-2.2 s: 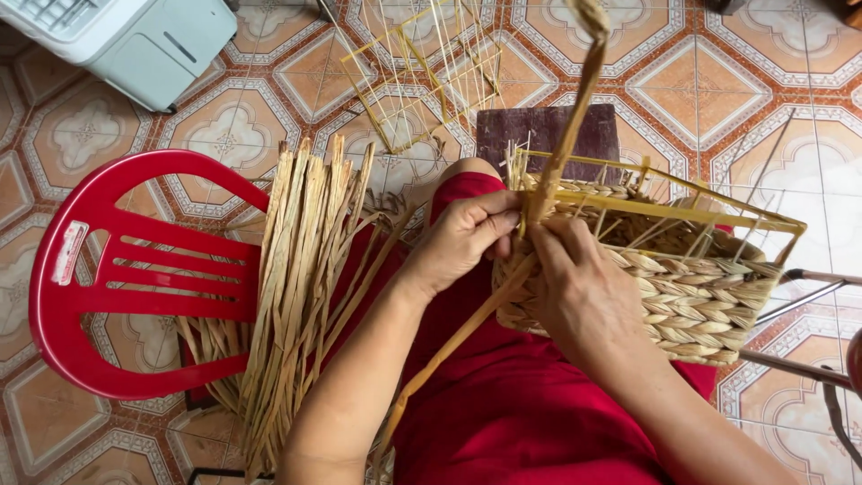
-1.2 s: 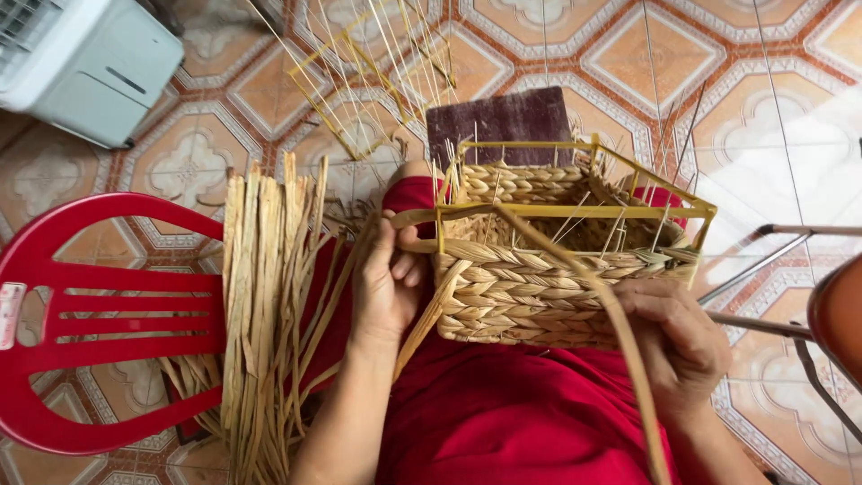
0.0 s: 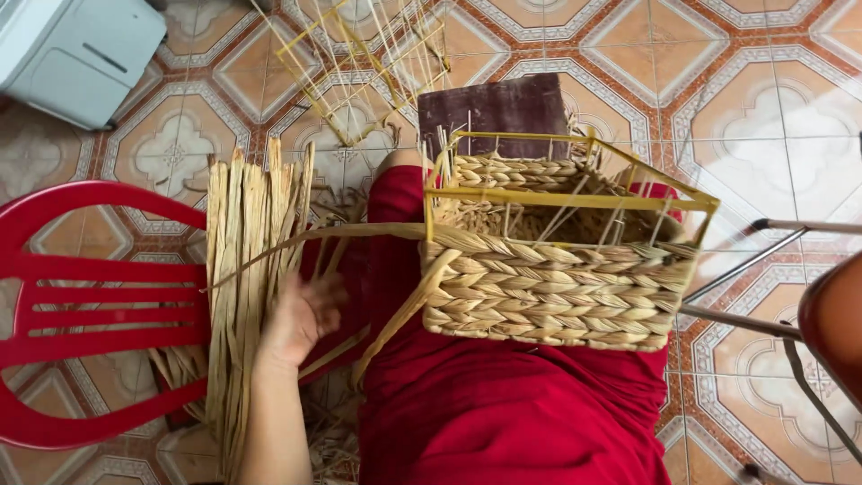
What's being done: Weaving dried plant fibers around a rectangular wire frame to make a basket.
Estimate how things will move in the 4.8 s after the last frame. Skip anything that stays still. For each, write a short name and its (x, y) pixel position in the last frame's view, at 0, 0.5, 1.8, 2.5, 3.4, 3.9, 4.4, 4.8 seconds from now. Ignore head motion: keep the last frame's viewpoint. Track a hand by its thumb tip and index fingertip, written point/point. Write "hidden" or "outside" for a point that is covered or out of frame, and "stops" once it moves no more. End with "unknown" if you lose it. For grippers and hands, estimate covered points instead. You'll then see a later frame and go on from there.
woven basket on yellow wire frame: (559, 249) (559, 249) (531, 255) (525, 254) (535, 260) (535, 261) (541, 259) (542, 257)
black-handled metal scissors: (825, 336) (724, 331) (624, 292) (694, 313) (656, 310) hidden hidden hidden
left hand: (284, 273)/(327, 281) (412, 242)/(407, 227) (559, 240)/(550, 200) (557, 192)/(550, 161) (579, 211)/(564, 209) (492, 226)/(484, 211) (484, 267)/(480, 250) (475, 256)/(466, 255)

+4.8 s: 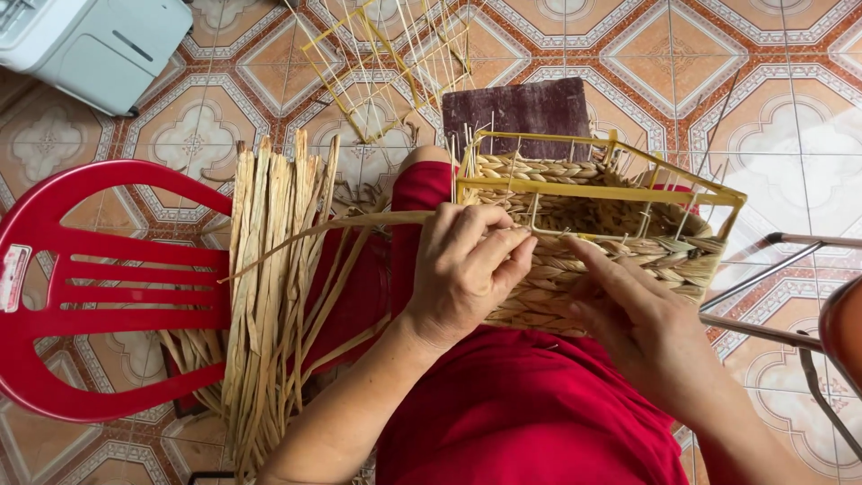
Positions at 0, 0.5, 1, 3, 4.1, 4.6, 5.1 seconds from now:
woven basket on yellow wire frame: (593, 240) (590, 240) (589, 245) (607, 210) stops
loose dried fiber strand: hidden hidden hidden hidden (315, 237) (262, 245) (30, 158)
left hand: (528, 236)/(520, 233) (524, 237)/(525, 232) (541, 241)/(546, 228) (270, 256)/(264, 246) (336, 226)/(326, 214) (258, 252)/(258, 261) (46, 229)/(65, 223)
right hand: (576, 315)/(575, 240) (562, 295)/(560, 229) (619, 313)/(634, 246) unknown

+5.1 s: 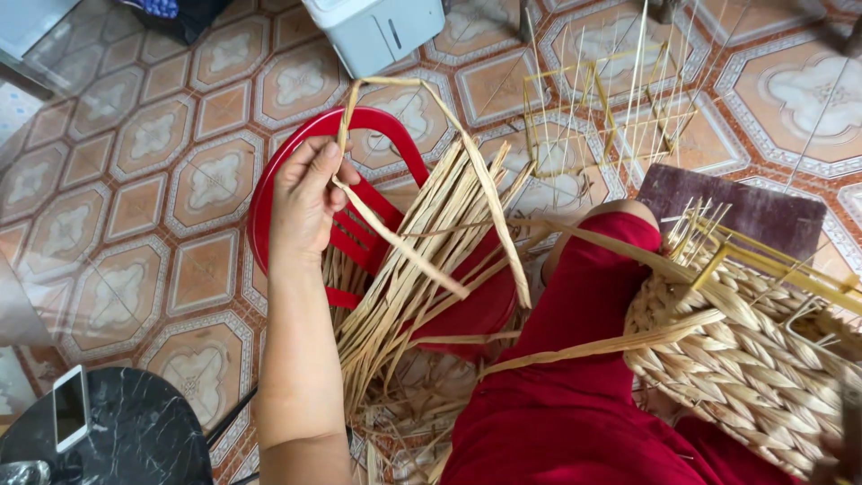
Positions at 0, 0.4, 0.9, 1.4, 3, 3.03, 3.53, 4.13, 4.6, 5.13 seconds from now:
black-handled metal scissors: hidden (631, 384) (613, 347) (624, 414) (565, 326) (571, 330) outside hidden hidden outside
loose dried fiber strand: (353, 94) (403, 72) (464, 181) (424, 147) (405, 298) (415, 293) (481, 272) (832, 467) (834, 449) outside
left hand: (333, 147)/(343, 147) (367, 148)/(379, 147) (403, 176)/(409, 163) (415, 138)/(414, 124) (432, 259)/(445, 255) (431, 256)/(444, 251) (483, 256)/(497, 263) (785, 463)/(789, 470) (798, 467)/(764, 466) outside
right hand: (800, 465)/(818, 450) (687, 455)/(611, 376) (637, 407)/(593, 315) outside/(599, 423) (550, 361)/(543, 311) (566, 376)/(564, 318) outside outside (825, 456)/(806, 429) outside

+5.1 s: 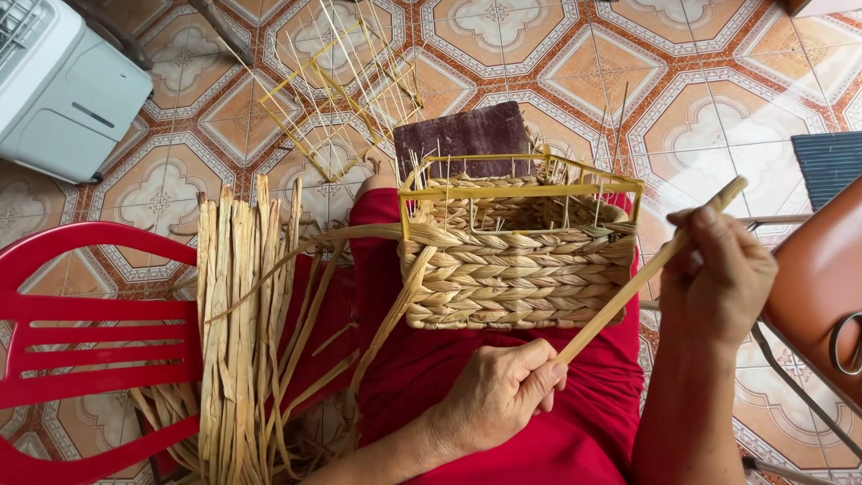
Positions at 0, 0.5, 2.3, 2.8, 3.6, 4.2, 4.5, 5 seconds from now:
black-handled metal scissors: (847, 344) (847, 344) outside (778, 307) (540, 320) hidden hidden hidden
loose dried fiber strand: (626, 294) (627, 264) (511, 321) (507, 291) (512, 305) (488, 291) (477, 280) (574, 301)
left hand: (560, 361)/(546, 383) (547, 357)/(537, 382) (492, 299)/(506, 296) (496, 278)/(501, 282) (507, 295)/(513, 294) (477, 282)/(485, 289) (455, 269)/(455, 269) (448, 301)/(452, 295)
right hand: (706, 214)/(692, 219) (739, 145)/(726, 157) outside (739, 354)/(761, 296) (544, 381)/(554, 301) (738, 273)/(741, 252) unknown

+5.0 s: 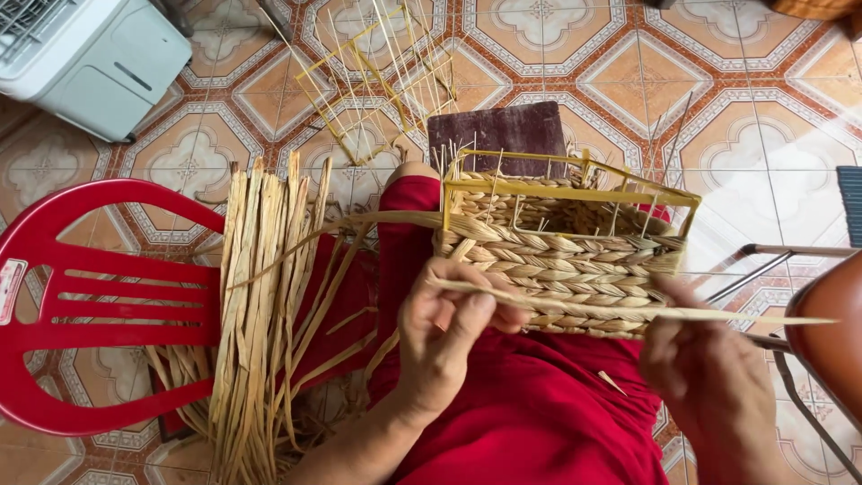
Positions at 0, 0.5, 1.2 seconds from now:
loose dried fiber strand: (606, 311) (761, 246) (648, 291)
left hand: (483, 295)/(487, 290) (479, 300)/(471, 285) (462, 293)/(460, 278)
right hand: (702, 337)/(656, 290) (735, 272)/(719, 268) (681, 303)/(681, 293)

